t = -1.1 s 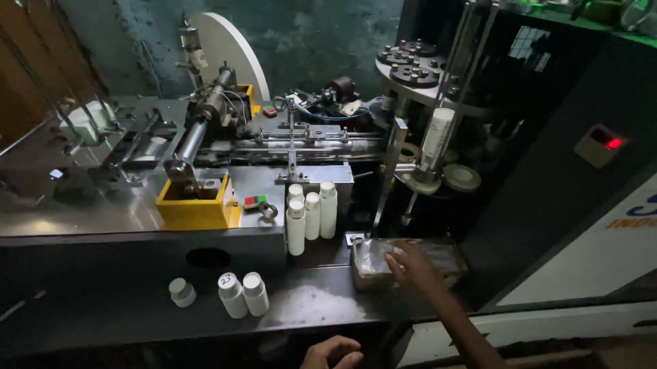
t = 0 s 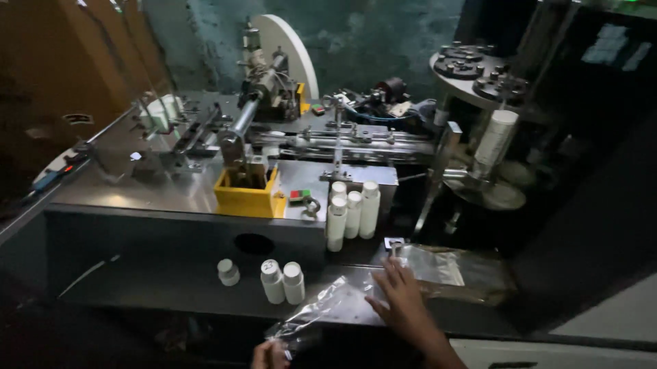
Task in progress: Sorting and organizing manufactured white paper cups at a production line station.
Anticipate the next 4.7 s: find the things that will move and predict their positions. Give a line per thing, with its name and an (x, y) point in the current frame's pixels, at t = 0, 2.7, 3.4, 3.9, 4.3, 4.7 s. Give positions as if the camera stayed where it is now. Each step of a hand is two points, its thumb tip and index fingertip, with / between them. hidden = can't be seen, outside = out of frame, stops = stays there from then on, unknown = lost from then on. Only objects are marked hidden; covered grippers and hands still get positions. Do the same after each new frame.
white paper cup stack: (496, 138) hidden (549, 60) (352, 228) (330, 320) (318, 286)

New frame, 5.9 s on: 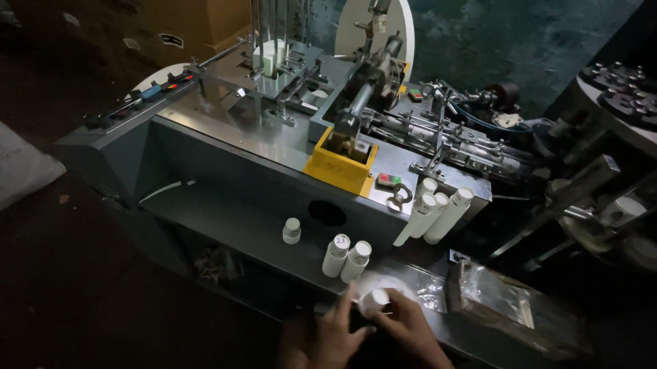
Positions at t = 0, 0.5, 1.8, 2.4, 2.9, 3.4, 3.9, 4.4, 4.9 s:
short white paper cup stack: (292, 231) (304, 251) (372, 276) (370, 274) (369, 271) (376, 254) stops
tall white paper cup stack: (414, 220) (414, 220) (426, 229) (387, 253) (410, 235) (392, 270) (389, 274) (396, 262) (396, 262)
tall white paper cup stack: (449, 216) (449, 216) (449, 216) (449, 216) (449, 216) (449, 216) (449, 216) (449, 216) (468, 206)
small stack of paper cups: hidden hidden hidden hidden hidden hidden (413, 254) (403, 284) (403, 284)
left hand: (373, 331)/(352, 279) (304, 269)/(293, 249) unknown
right hand: (372, 317)/(370, 297) (383, 310)/(385, 289) (398, 256)/(404, 241) (377, 281)/(378, 258) (389, 266)/(388, 248) (386, 283)/(390, 260) (409, 265)/(408, 248) (432, 236)/(449, 224) (431, 230)/(452, 220)

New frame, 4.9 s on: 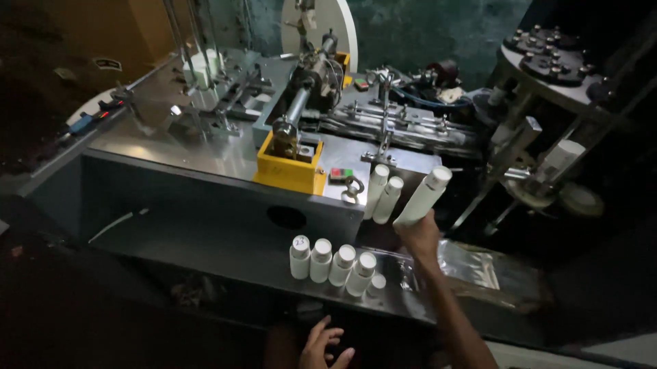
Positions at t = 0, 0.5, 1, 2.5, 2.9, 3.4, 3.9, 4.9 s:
tall white paper cup stack: (422, 199) (391, 270) (388, 270) (373, 271) stops
printed white paper cup stack: (558, 161) (558, 161) (558, 161) (590, 113) (522, 58) (383, 314) (389, 299) (420, 272)
left hand: (350, 348)/(340, 332) (370, 339)/(361, 315) (383, 331)/(374, 310) (384, 308)/(378, 282) (356, 306)/(348, 284) (351, 294)/(375, 280) (365, 309)/(378, 294) (396, 331)/(381, 296)
right hand: (395, 226)/(415, 212) (377, 290)/(381, 271) (384, 290)/(386, 266) (594, 117)/(609, 90) (520, 111)/(540, 86) (373, 320)/(396, 294) (392, 317)/(397, 271) (406, 287)/(415, 263)

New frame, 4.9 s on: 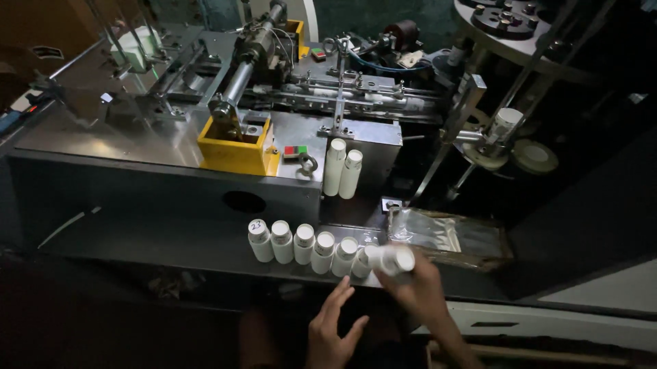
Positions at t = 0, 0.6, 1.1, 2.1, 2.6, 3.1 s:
printed white paper cup stack: (388, 259) (371, 253) (370, 261) stops
left hand: (366, 320)/(350, 287) (380, 309)/(371, 289) (378, 315)/(370, 294) (361, 326)/(352, 297) unknown
right hand: (374, 276)/(383, 251) (372, 270)/(369, 236) (382, 233)/(388, 205) (414, 235)/(416, 231) unknown

